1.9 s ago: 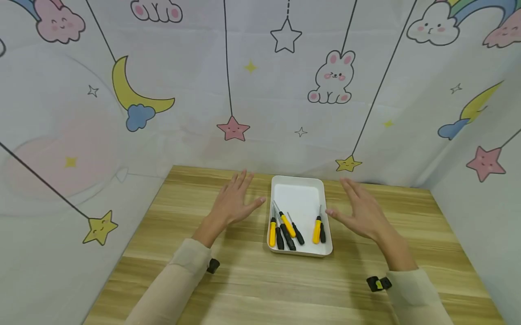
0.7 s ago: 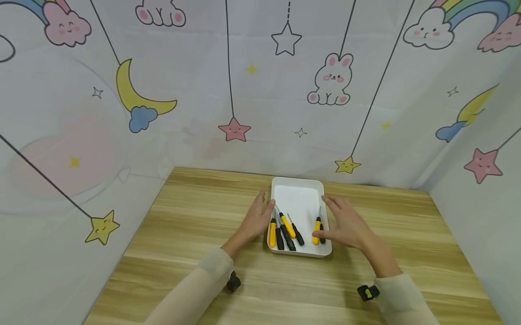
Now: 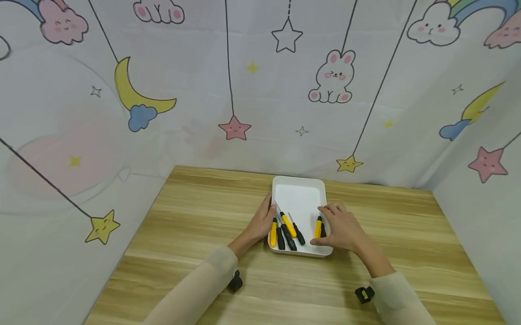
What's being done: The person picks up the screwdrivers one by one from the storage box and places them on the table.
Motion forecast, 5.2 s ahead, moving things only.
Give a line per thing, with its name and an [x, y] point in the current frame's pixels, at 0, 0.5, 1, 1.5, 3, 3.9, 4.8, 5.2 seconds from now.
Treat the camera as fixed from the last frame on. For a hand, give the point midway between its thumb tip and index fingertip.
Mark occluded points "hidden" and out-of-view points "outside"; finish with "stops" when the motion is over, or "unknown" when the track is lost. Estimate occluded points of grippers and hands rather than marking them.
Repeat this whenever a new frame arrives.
yellow-handled screwdriver: [318, 228] [318, 228] [318, 227] [319, 229] [318, 228] [318, 224] [318, 216] [318, 214]

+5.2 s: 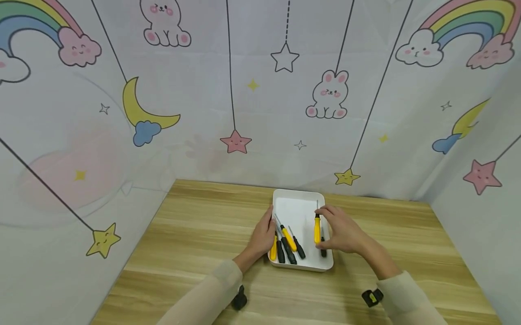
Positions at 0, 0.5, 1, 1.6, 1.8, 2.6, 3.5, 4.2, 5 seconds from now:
yellow-handled screwdriver: [317, 225] [317, 223] [319, 223] [325, 221] [327, 222] [332, 221] [335, 225] [338, 228] [338, 234]
right hand: [311, 227] [310, 225] [312, 224] [318, 223] [319, 223] [324, 223] [328, 225] [330, 227] [329, 234]

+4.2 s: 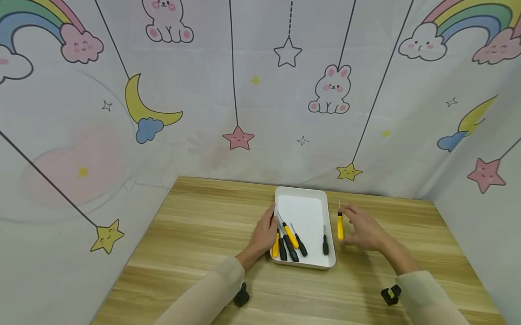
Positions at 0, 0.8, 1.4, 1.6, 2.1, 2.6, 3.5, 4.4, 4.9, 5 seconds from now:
yellow-handled screwdriver: [340, 224] [340, 230] [339, 234] [339, 235] [340, 235] [339, 235] stops
right hand: [332, 224] [331, 230] [331, 235] [331, 236] [331, 237] [332, 237] [328, 235] [331, 232] [329, 226] [329, 226]

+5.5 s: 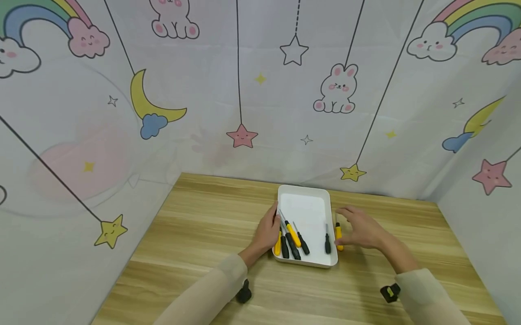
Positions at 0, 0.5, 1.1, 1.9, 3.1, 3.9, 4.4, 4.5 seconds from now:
right hand: [328, 224] [323, 226] [319, 228] [317, 233] stops

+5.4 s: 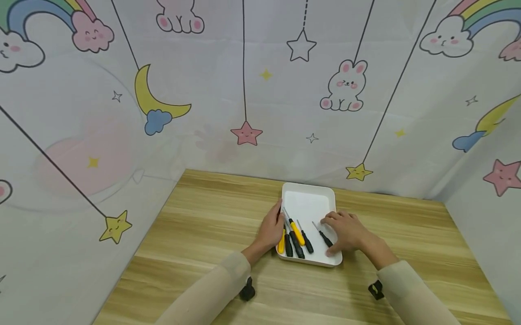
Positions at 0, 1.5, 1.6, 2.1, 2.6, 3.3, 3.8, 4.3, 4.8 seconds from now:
small black screwdriver: [324, 237] [325, 240] [324, 239] [329, 229] [334, 226] [343, 224] [348, 224] [353, 229] [354, 233]
right hand: [317, 236] [318, 242] [317, 242] [321, 233] [326, 229] [334, 226] [338, 226] [343, 230] [344, 234]

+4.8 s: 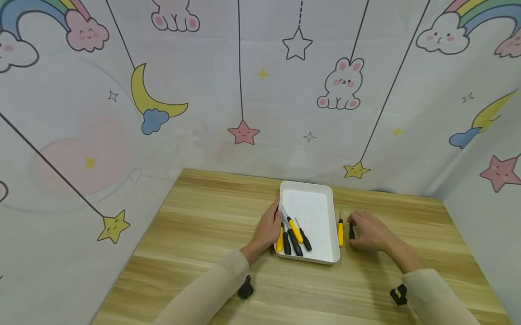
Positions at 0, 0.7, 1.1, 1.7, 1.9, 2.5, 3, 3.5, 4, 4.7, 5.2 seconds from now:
right hand: [342, 230] [339, 235] [339, 235] [340, 228] [338, 224] [332, 217] [325, 221] [317, 223] [310, 226] [303, 232] [300, 237]

